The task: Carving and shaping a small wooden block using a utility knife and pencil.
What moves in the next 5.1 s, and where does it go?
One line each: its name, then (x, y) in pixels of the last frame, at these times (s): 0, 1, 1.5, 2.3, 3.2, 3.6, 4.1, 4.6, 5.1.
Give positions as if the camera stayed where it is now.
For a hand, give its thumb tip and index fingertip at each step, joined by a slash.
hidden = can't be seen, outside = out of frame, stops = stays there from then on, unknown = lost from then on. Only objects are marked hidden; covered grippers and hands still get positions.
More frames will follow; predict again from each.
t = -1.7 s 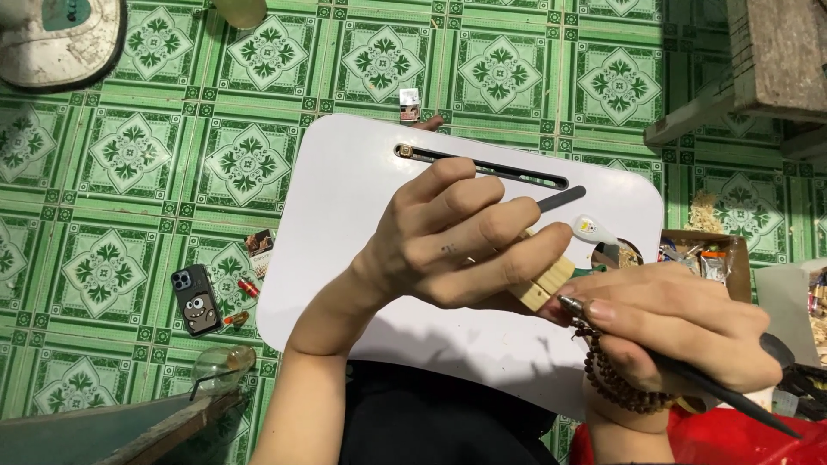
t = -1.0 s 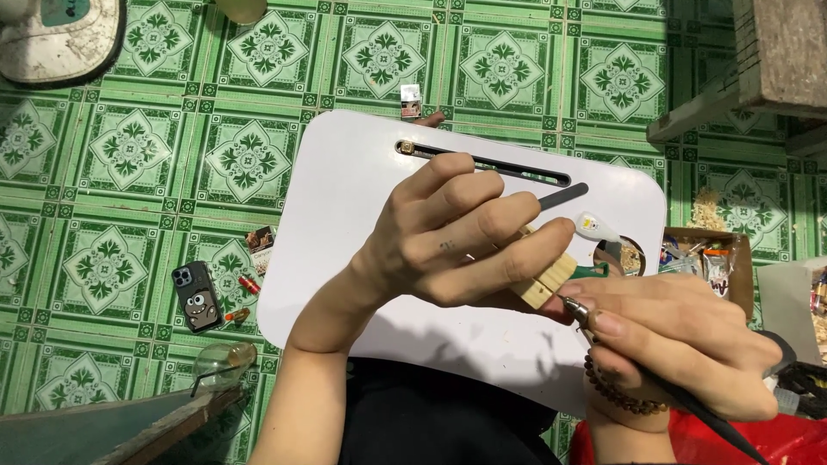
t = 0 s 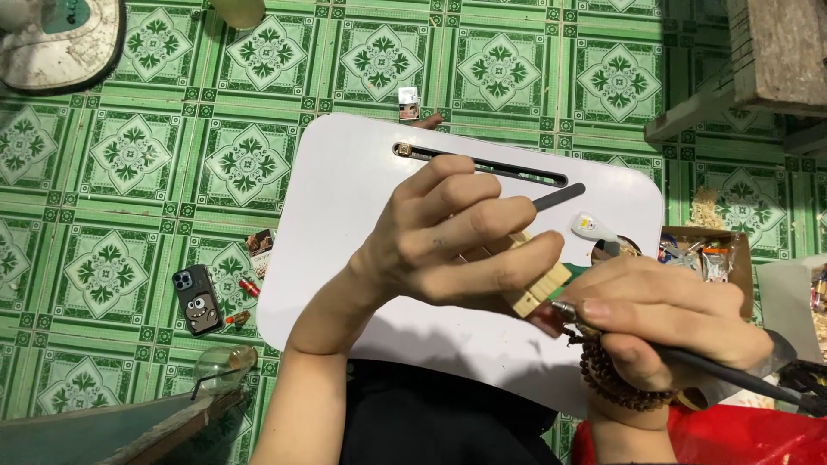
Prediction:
small wooden block: (539, 287) (539, 283) (543, 262) (536, 264) (522, 270) (518, 272) stops
slim black pen-style craft knife: (685, 358) (673, 336) (650, 358) (646, 364) (652, 373) (656, 370) (661, 359) (663, 352) (655, 352)
left hand: (558, 338)/(546, 246) (543, 255)/(555, 253) (537, 241)/(562, 234) (550, 312)/(556, 230) (561, 332)/(547, 238) (563, 333)/(540, 242) (572, 333)/(535, 245) (575, 339)/(537, 244) (571, 327)/(536, 236)
right hand: (612, 337)/(587, 307) (621, 331)/(593, 302) (587, 324)/(588, 302) (581, 321)/(576, 297) (574, 320)/(572, 296) (578, 323)/(577, 303) (586, 310)/(578, 299) (596, 313)/(587, 299) (585, 316)/(578, 295)

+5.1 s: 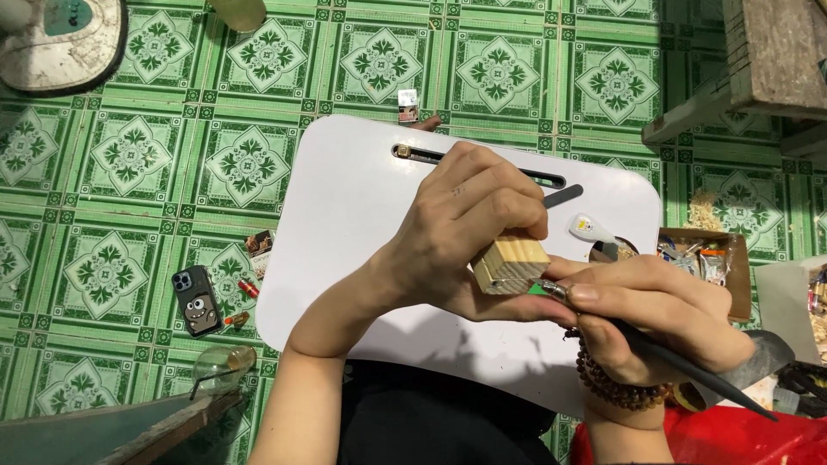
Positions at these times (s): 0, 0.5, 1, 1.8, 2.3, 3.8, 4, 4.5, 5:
small wooden block: (510, 265) (513, 260) (515, 261) (525, 242) (521, 249) (519, 246) (516, 249) (511, 256) (495, 216)
slim black pen-style craft knife: (651, 347) (651, 343) (652, 342) (652, 349) (659, 337) (661, 325) (657, 309) (643, 279) (673, 294)
left hand: (568, 321)/(533, 233) (567, 317)/(536, 225) (562, 318)/(538, 224) (566, 289)/(551, 213) (564, 311)/(549, 216) (568, 290)/(535, 208) (566, 287)/(533, 216) (567, 285)/(531, 226) (539, 241)/(499, 183)
right hand: (582, 312)/(575, 292) (582, 312)/(575, 286) (580, 313)/(574, 289) (571, 300)/(576, 275) (599, 305)/(595, 277) (586, 297)/(582, 267) (592, 291)/(579, 263) (599, 279)/(573, 262) (630, 282)/(600, 258)

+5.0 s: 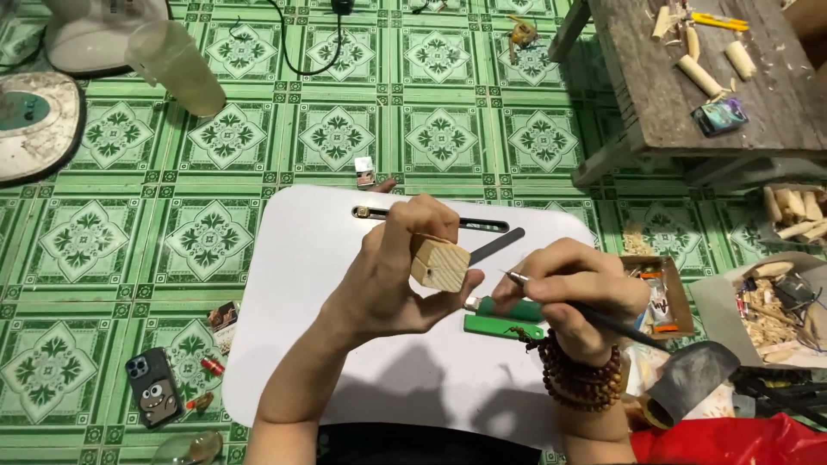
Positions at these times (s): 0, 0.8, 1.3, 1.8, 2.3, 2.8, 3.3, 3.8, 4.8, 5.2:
small wooden block: (439, 264) (455, 271) (460, 272) (459, 267) (460, 269) (458, 272) (460, 284) (461, 292) stops
slim black pen-style craft knife: (588, 311) (568, 358) (570, 356) (569, 350) (571, 348) (566, 349) (575, 347) (585, 351) (583, 353) (586, 363)
left hand: (479, 281)/(438, 236) (491, 310)/(472, 241) (493, 304)/(474, 242) (489, 297)/(472, 237) (491, 293)/(472, 240) (482, 294)/(472, 244) (490, 312)/(461, 263) (504, 328)/(461, 269) (514, 346)/(460, 272) (508, 344)/(462, 266)
right hand: (554, 306)/(529, 289) (523, 338)/(521, 308) (519, 332)/(519, 301) (518, 323)/(516, 296) (513, 318)/(509, 294) (508, 317)/(507, 293) (520, 322)/(506, 296) (532, 322)/(514, 304) (544, 315)/(525, 302) (531, 334)/(514, 316)

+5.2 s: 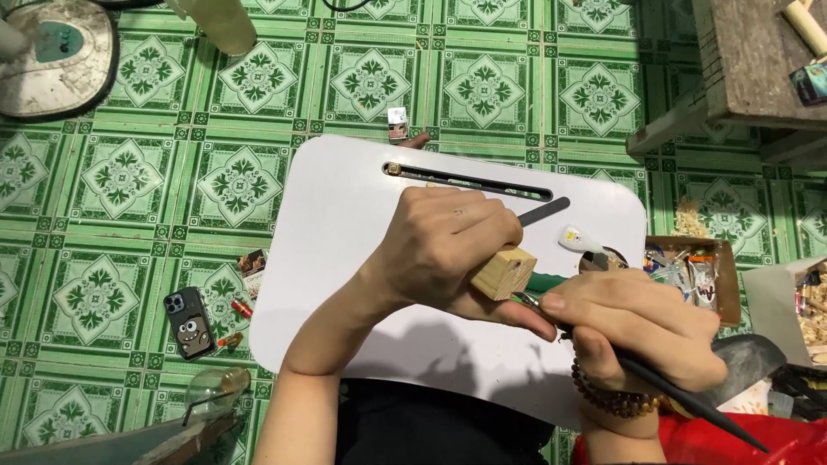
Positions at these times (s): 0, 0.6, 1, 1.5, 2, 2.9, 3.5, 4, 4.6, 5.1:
small wooden block: (503, 273) (503, 267) (505, 265) (505, 267) (505, 264) (505, 254) (464, 229) (464, 245) (463, 244) (457, 235)
slim black pen-style craft knife: (641, 369) (616, 365) (625, 363) (619, 358) (627, 367) (712, 360) (518, 248) (506, 277) stops
green-handled utility knife: (545, 283) (545, 283) (545, 283) (545, 283) (545, 283) (545, 283) (545, 283) (513, 304) (539, 310) (636, 350)
left hand: (551, 337)/(506, 245) (550, 332)/(496, 242) (548, 331)/(502, 237) (547, 326)/(504, 235) (539, 312)/(503, 233) (544, 297)/(518, 226) (498, 274)/(468, 196) (500, 274)/(483, 210) (497, 261)/(483, 201) (499, 335)/(473, 209)
right hand: (579, 330)/(558, 304) (571, 340)/(553, 307) (572, 343)/(551, 307) (573, 332)/(553, 303) (563, 335)/(547, 296) (601, 365)/(581, 301) (540, 255)/(522, 229) (536, 308)/(544, 278) (558, 311)/(570, 301) (627, 343)/(642, 254)

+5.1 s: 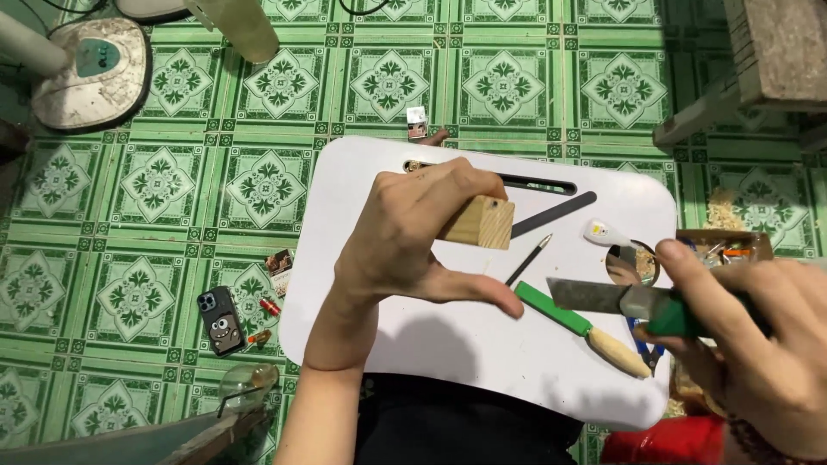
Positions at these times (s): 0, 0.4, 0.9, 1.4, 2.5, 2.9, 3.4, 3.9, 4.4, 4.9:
small wooden block: (479, 222) (501, 260) (506, 267) (510, 263) (523, 237) (553, 228) stops
green-handled utility knife: (659, 307) (652, 287) (651, 292) (656, 288) (668, 304) (676, 314) (626, 293) (640, 296) (614, 281) hidden
left hand: (522, 320)/(495, 196) (535, 350)/(494, 246) (548, 349)/(479, 257) (558, 328)/(480, 257) (541, 268)/(528, 210) (550, 243)/(559, 196) (558, 233)/(561, 192) (554, 224)/(559, 189) (559, 229)/(563, 188) (550, 215)/(565, 188)
right hand: (654, 331)/(669, 241) (642, 340)/(641, 240) (636, 347)/(632, 248) (637, 351)/(642, 245) unknown

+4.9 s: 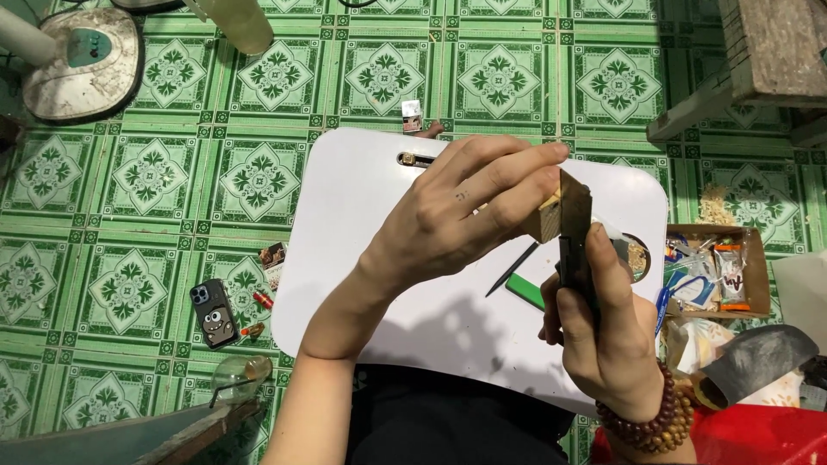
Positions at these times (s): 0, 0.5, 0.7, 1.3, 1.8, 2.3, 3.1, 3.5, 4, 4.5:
small wooden block: (541, 217) (533, 216) (531, 216) (499, 196) (499, 190) (501, 181) (507, 178) (519, 196) (535, 212) (526, 197)
green-handled utility knife: (575, 258) (569, 261) (568, 265) (555, 279) (551, 274) (552, 266) (555, 265) (561, 264) (575, 257) (564, 257)
left hand: (538, 209)/(553, 181) (543, 216)/(544, 179) (542, 216)/(541, 180) (503, 192)/(495, 158) (504, 188)/(489, 153) (507, 201)/(495, 147) (515, 207)/(482, 158) (522, 239)/(503, 171) (534, 255)/(527, 191) (525, 234)/(514, 173)
right hand: (568, 294)/(594, 235) (575, 298)/(592, 218) (578, 296)/(590, 211) (561, 317)/(561, 253) (551, 314)/(565, 262) (554, 305)/(564, 254) (553, 300)/(575, 251) (559, 302)/(580, 242) (573, 297)/(594, 234) (561, 295)/(581, 229)

